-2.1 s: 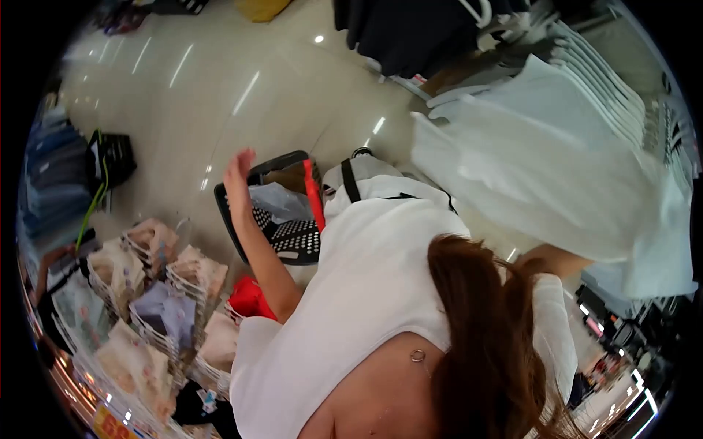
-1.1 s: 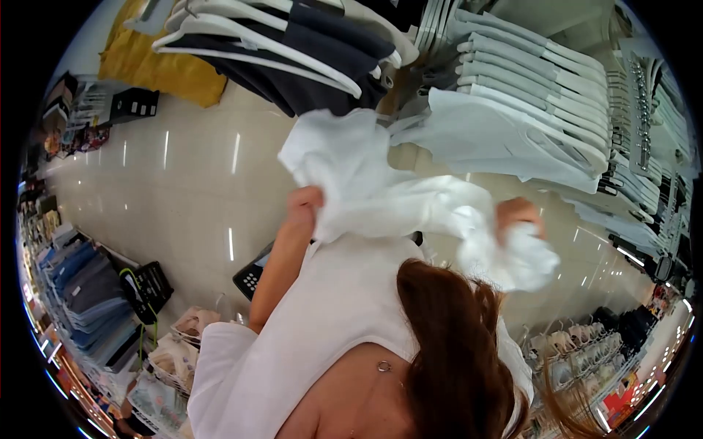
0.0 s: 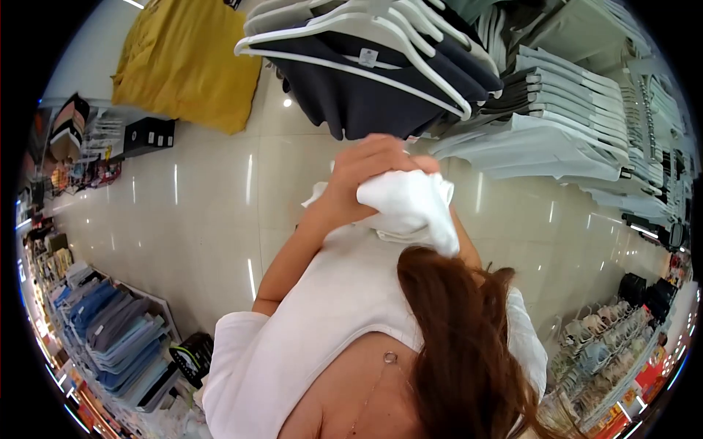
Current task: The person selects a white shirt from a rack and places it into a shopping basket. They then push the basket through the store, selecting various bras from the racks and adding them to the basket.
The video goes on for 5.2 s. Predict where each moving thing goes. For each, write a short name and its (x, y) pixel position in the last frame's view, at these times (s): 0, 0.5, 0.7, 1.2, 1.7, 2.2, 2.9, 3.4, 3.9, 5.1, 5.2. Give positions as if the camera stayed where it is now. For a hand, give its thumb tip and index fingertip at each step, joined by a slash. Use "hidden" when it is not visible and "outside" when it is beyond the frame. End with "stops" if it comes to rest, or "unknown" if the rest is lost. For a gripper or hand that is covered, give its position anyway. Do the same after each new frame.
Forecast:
white sleeveless shirt: (406, 206) (404, 152) (430, 145) (345, 156) (266, 154) (257, 162) (338, 154) (332, 163) (363, 130) (360, 104) (360, 104)
white shirt hanger: (362, 31) (362, 31) (362, 31) (361, 30) (341, 57) (310, 82) (409, 106) (407, 160) (384, 36) (359, 67) (359, 67)
left hand: (400, 185)/(409, 156) (417, 129)/(416, 115) (362, 125)/(364, 111) (269, 108)/(280, 112) (216, 133)/(229, 132) (181, 150)/(192, 140) (182, 183)/(165, 148) (279, 146)/(281, 98) (368, 65)/(364, 60) (211, 253)/(206, 245) (228, 280)/(225, 274)
right hand: (379, 177)/(370, 160) (441, 136)/(439, 115) (506, 113)/(502, 102) (400, 71)/(410, 38) (369, 69)/(355, 66) (343, 112)/(332, 111) (438, 136)/(436, 122) (422, 174)/(415, 156) (434, 58)/(447, 57) (616, 283)/(621, 281) (611, 275)/(614, 275)

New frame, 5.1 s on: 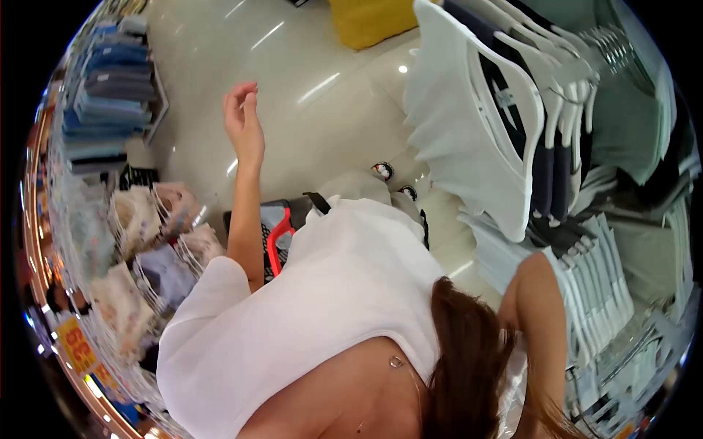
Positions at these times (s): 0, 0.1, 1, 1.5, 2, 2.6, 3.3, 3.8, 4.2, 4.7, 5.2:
black shopping basket with red handle: (269, 230) (269, 230) (241, 243) (224, 240) (217, 237) (155, 228) (68, 221) (144, 224) (179, 228) (180, 230) (171, 222)
left hand: (250, 95)/(253, 86) (237, 128)/(239, 122) (277, 238)/(269, 239) (261, 226)/(257, 233) (241, 214)/(247, 223) (157, 198)/(162, 202) (69, 193)/(64, 202) (158, 194)/(164, 200) (191, 171)/(195, 177) (218, 212)/(215, 216) (204, 239)/(202, 243)
right hand: (530, 426)/(539, 426) (537, 415)/(544, 415) (96, 175)/(91, 171) (80, 92)/(78, 101) (97, 140)/(96, 147) (65, 192)/(65, 201) (65, 190)/(65, 199) (145, 183)/(145, 192) (182, 188)/(183, 177) (197, 185)/(204, 190) (195, 214)/(197, 213)

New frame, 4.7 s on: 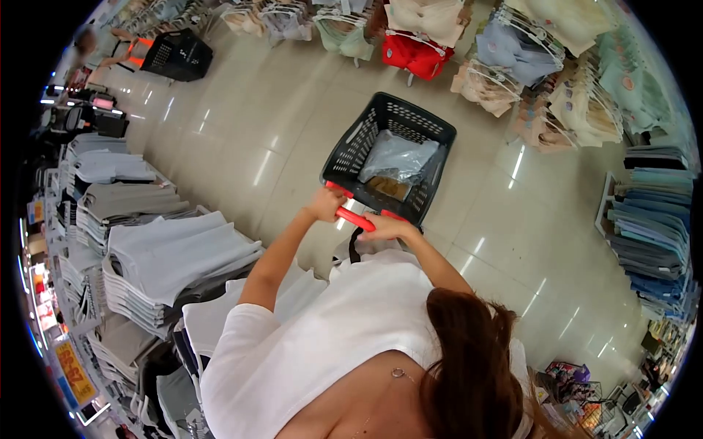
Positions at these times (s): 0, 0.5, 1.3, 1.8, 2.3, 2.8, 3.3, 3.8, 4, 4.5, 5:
black shopping basket with red handle: (391, 159) (417, 157) (462, 152) (480, 152) (507, 135) (534, 130) (567, 144) (584, 158) (582, 159) (641, 170) (641, 170)
mint green bra on hanger: hidden hidden hidden hidden (631, 104) (631, 104) (631, 104) (631, 104) (631, 104) (638, 107) (631, 172)
left hand: (337, 213)/(341, 205) (357, 163)/(360, 156) (456, 215)/(458, 207) (472, 206)/(474, 201) (492, 193)/(491, 186) (531, 185)/(532, 179) (569, 201)/(568, 195) (582, 214)/(580, 206) (583, 215)/(580, 203) (631, 184)/(633, 177) (665, 177)/(663, 159)
right hand: (360, 240)/(365, 227) (371, 192)/(376, 190) (501, 214)/(497, 195) (506, 198)/(502, 192) (514, 184)/(510, 181) (547, 173)/(542, 172) (580, 181)/(576, 180) (596, 186)/(591, 183) (648, 148)/(646, 142) (677, 124)/(676, 119) (661, 172)/(661, 167)

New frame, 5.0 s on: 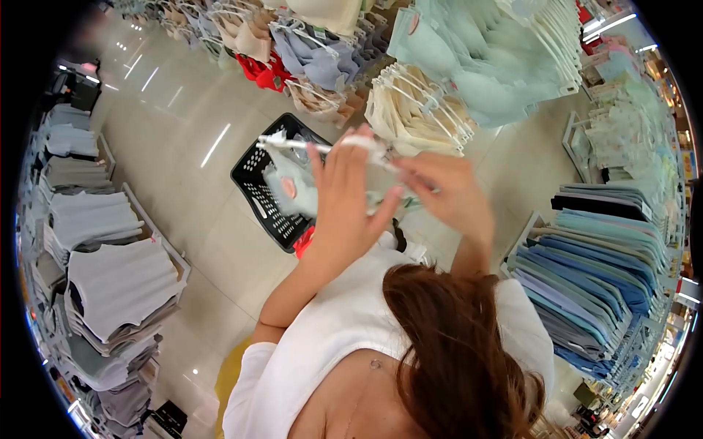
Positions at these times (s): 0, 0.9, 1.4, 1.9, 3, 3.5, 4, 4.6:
black shopping basket with red handle: (280, 181) (280, 181) (280, 181) (280, 181) (280, 181) (236, 170) (245, 135) (186, 113)
mint green bra on hanger: (313, 187) (308, 189) (269, 172) (257, 179) (272, 179) (280, 183) hidden hidden
cream bra on hanger: (406, 119) (372, 161) (295, 157) (284, 150) (291, 169) (284, 189) stops
left hand: (399, 191)/(374, 142) (339, 178)/(339, 158) (339, 179)/(309, 148) (241, 308)/(233, 304) (255, 284)/(250, 280) (312, 227)/(312, 229) (283, 188)/(286, 200) (232, 152)/(234, 165)
right hand: (403, 180)/(397, 168) (388, 154)/(389, 148) (297, 154)/(293, 154) (251, 136)/(258, 132) (305, 202)/(292, 188) (327, 224)/(335, 216) (292, 183)/(304, 178) (236, 145)/(248, 143)

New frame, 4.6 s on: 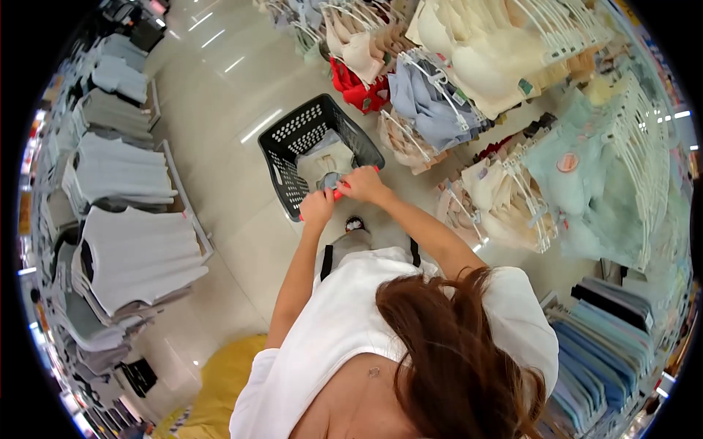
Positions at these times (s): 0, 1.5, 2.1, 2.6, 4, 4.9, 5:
black shopping basket with red handle: (319, 154) (344, 200) (349, 226) (343, 236) (346, 230) (330, 186) (325, 182)
dusty pink bra on hanger: (453, 214) (455, 208) (437, 245) (355, 217) (309, 152) stops
left hand: (328, 188)/(323, 199) (347, 268)/(346, 273) (380, 299)/(378, 304) (383, 308)/(380, 314) (383, 307)/(379, 313) (339, 249)/(336, 256) (335, 239)/(332, 247)
right hand: (338, 185)/(349, 185) (466, 230)/(472, 221) (455, 232)/(458, 235) (370, 218)/(382, 219) (369, 287)/(372, 282) (347, 240)/(355, 239) (352, 218)/(357, 218)

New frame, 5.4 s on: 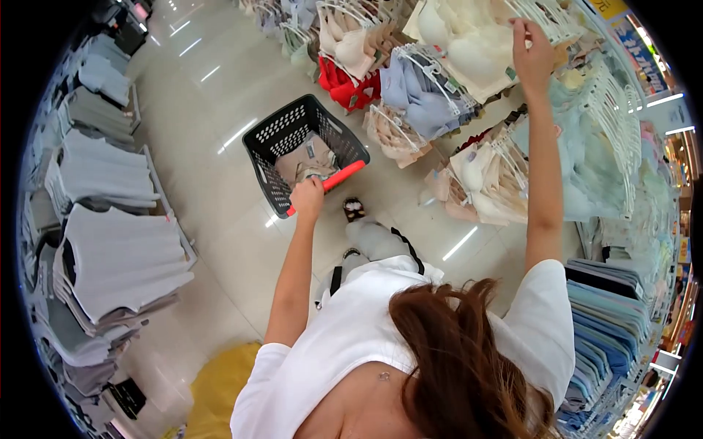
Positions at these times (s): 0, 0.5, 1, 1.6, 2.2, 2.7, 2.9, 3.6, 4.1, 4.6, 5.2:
black shopping basket with red handle: (304, 154) (292, 132) (287, 116) stops
pale yellow bra on hanger: (461, 46) (455, 45) (406, 64) (331, 74) (315, 73) (329, 76) (329, 75) (303, 83) (269, 100) (241, 99) (246, 91)
lavender blue bra on hanger: (417, 97) (417, 97) (417, 97) (407, 101) (318, 96) (310, 104) (311, 105) (309, 100) (263, 111) (244, 110) (272, 104)
peach bra on hanger: (390, 136) (390, 136) (390, 136) (390, 136) (390, 136) (390, 128) (390, 132) (326, 47) (252, 80) (245, 82) (318, 76)
left hand: (314, 175)/(311, 187) (292, 146)/(289, 158) (338, 55)/(333, 32) (328, 48)/(337, 55) (343, 53)/(349, 45) (302, 56)/(314, 70) (300, 57)/(315, 68) (296, 45)/(299, 37) (274, 44)/(277, 38) (259, 56)/(260, 54) (214, 59)/(233, 51)
right hand: (515, 24)/(510, 20) outside (433, 27)/(436, 24) (428, 82)/(434, 82) (352, 76)/(348, 70) (389, 128)/(404, 127) (386, 135)/(400, 132) (337, 37)/(339, 36) (276, 71)/(281, 72) (257, 83)/(258, 80) (322, 31)/(326, 30)

